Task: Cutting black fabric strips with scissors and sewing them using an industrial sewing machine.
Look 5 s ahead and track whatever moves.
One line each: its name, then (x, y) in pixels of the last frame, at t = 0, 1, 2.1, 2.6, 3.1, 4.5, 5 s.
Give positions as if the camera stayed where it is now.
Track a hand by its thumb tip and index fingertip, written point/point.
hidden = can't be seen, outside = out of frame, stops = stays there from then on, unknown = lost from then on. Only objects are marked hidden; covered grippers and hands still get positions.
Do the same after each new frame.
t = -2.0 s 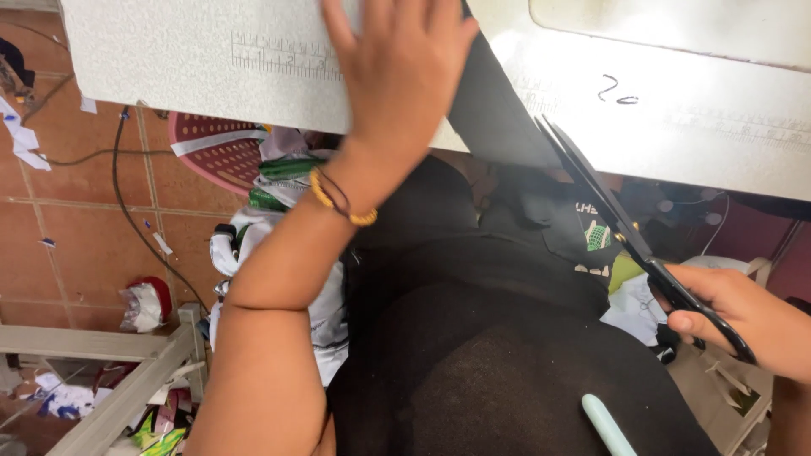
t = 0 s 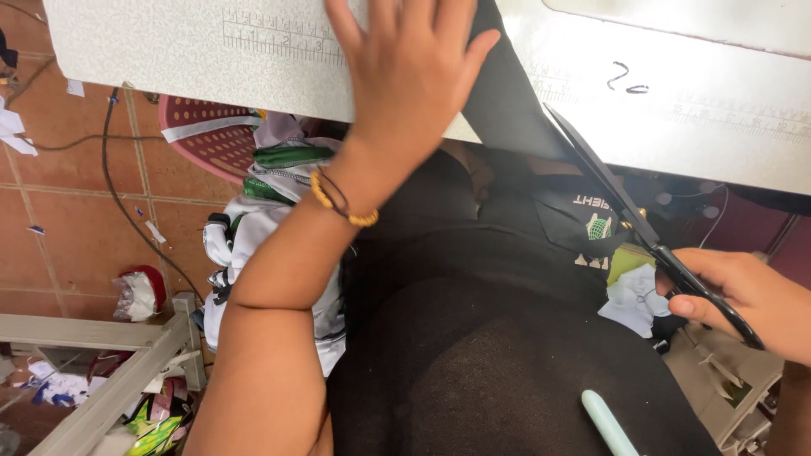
large black scissors: (649, 237) (653, 236) (654, 234) (648, 239) (660, 235) (655, 215) (652, 216)
black fabric strip: (502, 95) (502, 90) (495, 64) (482, 54) (466, 48) (471, 25) (471, 25)
black fabric strip: hidden hidden hidden hidden (562, 146) (532, 83) (530, 91)
left hand: (474, 7)/(477, 1) (450, 6)/(454, 37) (545, 128)/(516, 63) (546, 116)/(536, 120) (535, 129)/(537, 88) (511, 127)/(525, 123) (504, 135)/(531, 83)
right hand: (665, 295)/(667, 298) (666, 297)/(681, 306) (667, 296)/(676, 305) (654, 300)/(682, 323) (673, 301)/(690, 305) (666, 275)/(692, 291) (669, 278)/(695, 292)

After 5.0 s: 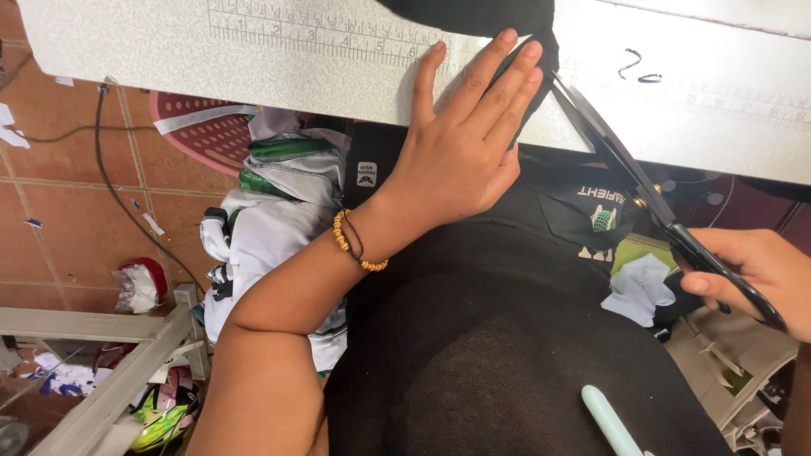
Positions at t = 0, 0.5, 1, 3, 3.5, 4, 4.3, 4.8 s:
large black scissors: (659, 210) (659, 203) (657, 215) hidden (642, 244) (645, 228) (651, 227) (654, 230)
black fabric strip: (535, 82) (532, 79) (532, 100) (515, 67) (537, 106) (532, 115) (541, 57) (545, 96)
left hand: (507, 130)/(537, 74) (524, 126)/(540, 70) (545, 111)/(543, 40) (533, 87)/outside (551, 155)/(592, 3) (546, 155)/(582, 19) (567, 124)/(568, 80) (574, 145)/(557, 11)

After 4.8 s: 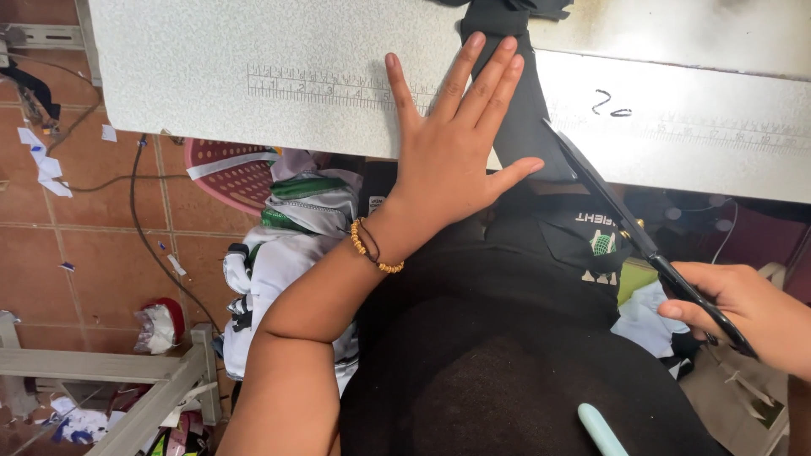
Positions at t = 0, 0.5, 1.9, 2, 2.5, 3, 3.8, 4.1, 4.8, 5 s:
large black scissors: (640, 238) (638, 249) (632, 246) (634, 244) (635, 245) (640, 248) (629, 245) (633, 252) (632, 258) (633, 262)
black fabric strip: (521, 120) hidden (493, 125) (493, 127) (483, 79) (470, 92) (490, 107) (479, 96) (481, 94) (473, 102)
right hand: (655, 304)/(679, 317) (659, 319)/(678, 321) (654, 314)/(675, 322) (651, 311)/(683, 318) (643, 305)/(676, 322) (662, 318)/(661, 319) (643, 308)/(674, 319) (653, 315)/(661, 322) (647, 321)/(673, 336) (659, 330)/(666, 337)

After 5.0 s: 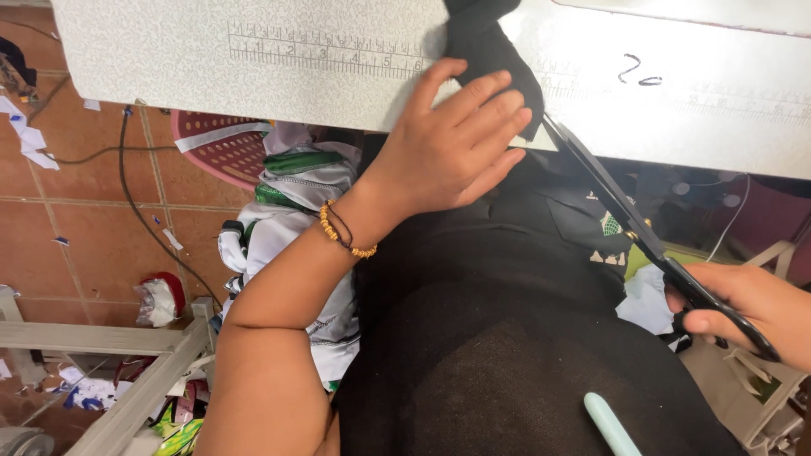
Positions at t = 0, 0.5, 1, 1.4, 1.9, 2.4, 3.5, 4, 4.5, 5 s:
large black scissors: (649, 241) (650, 238) (677, 221) (666, 214) (633, 89) (629, 111) (673, 176) (579, 140) outside (650, 226)
black fabric strip: (494, 57) (485, 58) (464, 43) (446, 29) (420, 10) (420, 10) hidden hidden hidden hidden
black fabric strip: hidden hidden (508, 97) (501, 97) (542, 118) (577, 222) (568, 134) (548, 98) (525, 56) (497, 7)
left hand: (529, 143)/(519, 116) (524, 145)/(525, 111) outside (445, 79)/(456, 72) (601, 135)/(590, 120) (553, 217)/(596, 210) (578, 45)/outside unknown
right hand: (673, 312)/(679, 318) (665, 305)/(691, 319) (682, 291)/(709, 311) (670, 295)/(695, 305) (537, 147)/(605, 150) (593, 177)/(599, 162) (643, 212)/(655, 218) (612, 171)/(613, 175) (745, 352)/(725, 365) (671, 286)/(676, 314)

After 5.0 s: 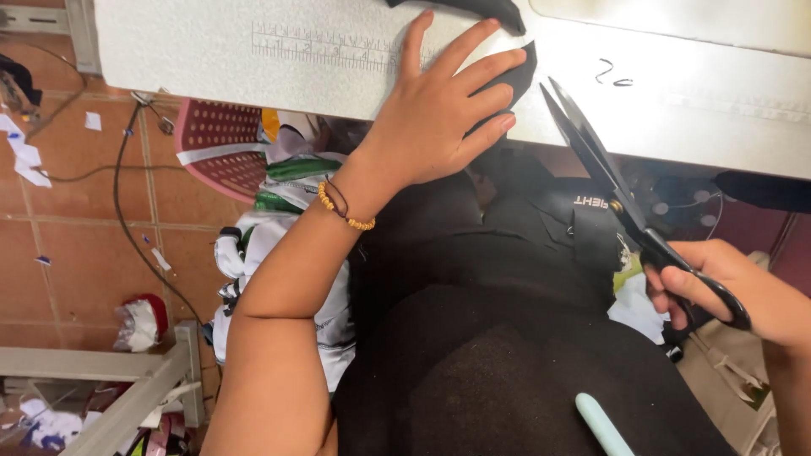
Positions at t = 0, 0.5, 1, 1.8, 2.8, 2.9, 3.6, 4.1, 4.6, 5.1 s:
large black scissors: (630, 218) (613, 209) (619, 218) (622, 231) (624, 234) (627, 234) (627, 237) (632, 242) (631, 236) (646, 222)
black fabric strip: (509, 89) (504, 77) (516, 96) (524, 93) (525, 108) (527, 108) (527, 110) (520, 115) (524, 108) (517, 104)
left hand: (511, 117)/(493, 111) (512, 107)/(493, 98) (513, 113)/(526, 63) (537, 112)/(529, 55) (544, 128)/(523, 59) (544, 129)/(524, 64) (543, 125)/(522, 65) (545, 135)/(521, 43) (550, 146)/(526, 40) (541, 120)/(517, 42)
right hand: (653, 271)/(660, 300) (630, 272)/(645, 294) (631, 276)/(643, 297) (639, 295)/(646, 310) (639, 305)/(645, 307) (636, 303)/(652, 309) (636, 306)/(657, 314) (643, 310)/(662, 314) (642, 307)/(651, 299) (650, 295)/(661, 292)

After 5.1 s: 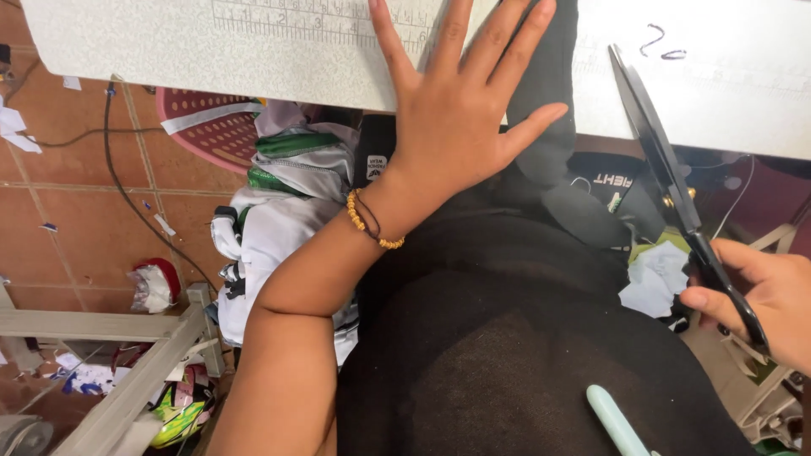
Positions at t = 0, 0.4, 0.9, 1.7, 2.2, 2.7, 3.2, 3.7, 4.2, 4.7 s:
large black scissors: (682, 210) (666, 224) (670, 234) (671, 239) (663, 236) (763, 161) (716, 170) (681, 179) (689, 213) (691, 209)
black fabric strip: (545, 82) (550, 81) (559, 83) (553, 44) (537, 30) (475, 2) outside hidden hidden hidden
black fabric strip: hidden hidden hidden (584, 153) (584, 153) (453, 80) (522, 44) (567, 49) (570, 88) (569, 90)
left hand: (574, 101)/(551, 1) (577, 122)/outside (582, 112)/(567, 12) (570, 101)/(563, 58) (565, 99)/(563, 41) outside (503, 15)/(503, 5) outside (555, 99)/(626, 7) (548, 97)/(627, 18)
right hand: (677, 292)/(690, 288) (672, 302)/(671, 286) (671, 311)/(680, 298) (672, 312)/(686, 310) (663, 309)/(685, 321) (721, 244)/(752, 266) (690, 253)/(717, 267) (667, 266)/(701, 280) (700, 288)/(713, 293) (686, 285)/(747, 280)

